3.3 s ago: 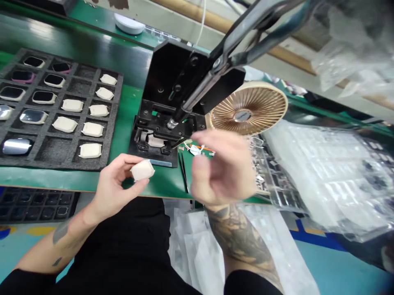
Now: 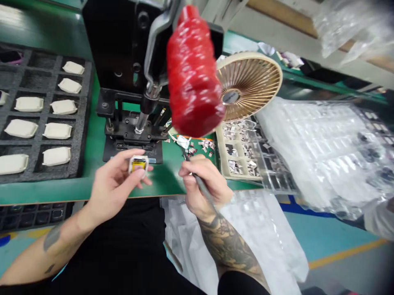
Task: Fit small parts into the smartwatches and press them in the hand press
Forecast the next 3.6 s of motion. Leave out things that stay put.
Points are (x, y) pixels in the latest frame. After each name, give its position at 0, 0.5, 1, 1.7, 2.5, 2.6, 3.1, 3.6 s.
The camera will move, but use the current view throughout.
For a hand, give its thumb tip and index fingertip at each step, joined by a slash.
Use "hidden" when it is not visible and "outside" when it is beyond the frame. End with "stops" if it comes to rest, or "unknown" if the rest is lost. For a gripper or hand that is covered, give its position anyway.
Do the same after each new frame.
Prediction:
black tweezers: (200, 182) (174, 175) (174, 181) (387, 175) (171, 167) stops
cream smartwatch: (139, 165) (134, 168) (127, 166) (146, 168) (154, 180) (153, 179) (148, 178) (143, 173)
tiny watch component: hidden hidden hidden hidden hidden hidden (240, 137) (162, 180)
left hand: (144, 170)/(142, 154) (148, 172)/(148, 153) (144, 169)/(144, 150) (145, 169)/(142, 150) (147, 180)/(147, 169) (147, 179)/(146, 167) (143, 178)/(142, 169) (143, 172)/(148, 154)
right hand: (183, 176)/(184, 163) (162, 171)/(160, 165) (170, 179)/(168, 173) (363, 160)/(344, 164) (242, 149)/(236, 150) (239, 149)/(233, 151) (240, 147)/(234, 148) (167, 178)/(166, 184)

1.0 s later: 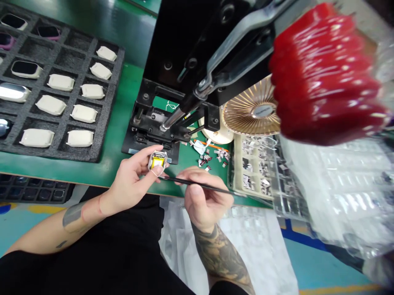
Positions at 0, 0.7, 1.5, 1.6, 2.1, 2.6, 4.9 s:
black tweezers: (203, 185) outside (183, 167) stops
cream smartwatch: (158, 161) (159, 163) (159, 173) (158, 172) (156, 171) (160, 167) (157, 160)
tiny watch component: hidden hidden hidden hidden (261, 152) (184, 181) hidden
left hand: (165, 166)/(165, 148) (165, 167)/(162, 147) (163, 178)/(162, 167) (163, 177)/(162, 165) (159, 175)/(159, 166) (162, 169)/(169, 153) (164, 165)/(157, 156)
right hand: (192, 181)/(190, 175) outside/(383, 201) (260, 165)/(252, 164) (256, 164)/(249, 165) (258, 161)/(251, 162) (189, 181)/(188, 186) unknown

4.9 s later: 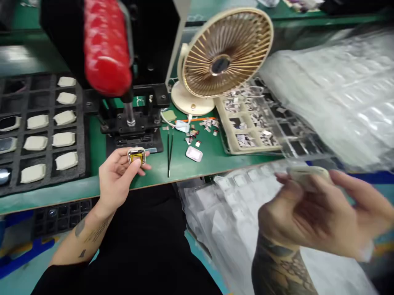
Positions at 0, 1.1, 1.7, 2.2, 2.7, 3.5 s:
red-handled press lever: (106, 45) (106, 45) (106, 45) (170, 49) outside outside
cream smartwatch: hidden hidden hidden hidden (123, 134) (147, 142)
cream smartwatch: (137, 156) (128, 154) (132, 161) (118, 154) (118, 165) (126, 140)
cream watch back cover: hidden (128, 152) (132, 159) hidden hidden hidden
left hand: (143, 158)/(138, 152) (125, 154)/(128, 141) (132, 165)/(134, 154) (118, 159)/(118, 144) (126, 173)/(119, 157) (127, 147)/(128, 136)

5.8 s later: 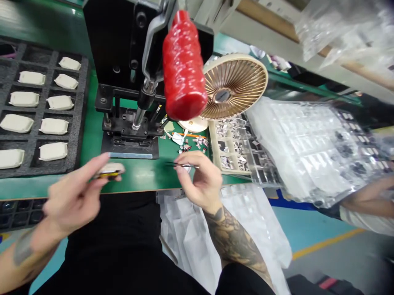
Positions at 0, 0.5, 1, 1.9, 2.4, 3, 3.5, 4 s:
black tweezers: (185, 166) (184, 172) (174, 171) (188, 168) (328, 169) (166, 160) stops
cream smartwatch: hidden (137, 160) (132, 159) (134, 154) (146, 167) (146, 171) (148, 171) (153, 172)
tiny watch component: hidden hidden hidden hidden hidden hidden (220, 142) (228, 146)
right hand: (182, 168)/(182, 166) (165, 169)/(167, 164) (157, 168)/(154, 163) (177, 170)/(177, 167) (299, 149)/(301, 146) (229, 146)/(219, 141) (226, 147)/(218, 143) (224, 147)/(221, 145)

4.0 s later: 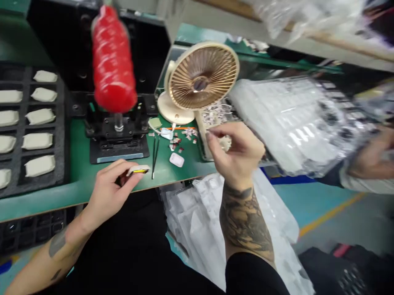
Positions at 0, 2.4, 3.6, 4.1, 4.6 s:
red-handled press lever: (114, 61) (114, 61) (114, 61) (130, 66) (156, 73)
cream smartwatch: (138, 170) hidden (129, 168) (127, 162) (113, 179)
cream watch back cover: hidden (268, 195) (129, 166) hidden hidden
right hand: (205, 135)/(202, 133) (277, 193)/(273, 189) (135, 166)/(130, 165) unknown

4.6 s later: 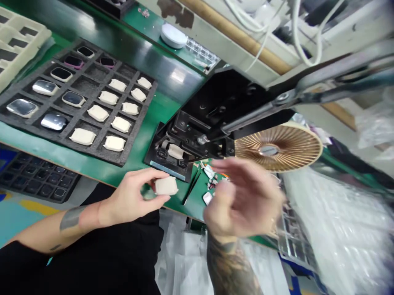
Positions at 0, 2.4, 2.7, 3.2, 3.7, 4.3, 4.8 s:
black tweezers: (191, 186) (191, 186) (192, 186) (226, 203) (212, 198) (212, 202) (229, 209)
cream smartwatch: (73, 99) hidden (76, 92) (171, 169) (172, 179) (172, 180) (170, 173)
right hand: (205, 161)/(195, 146) (204, 194)/(192, 183) (200, 199)/(189, 191) (201, 189)/(209, 189) (191, 186)/(199, 186) (192, 188)/(200, 190) (207, 197)/(214, 196)

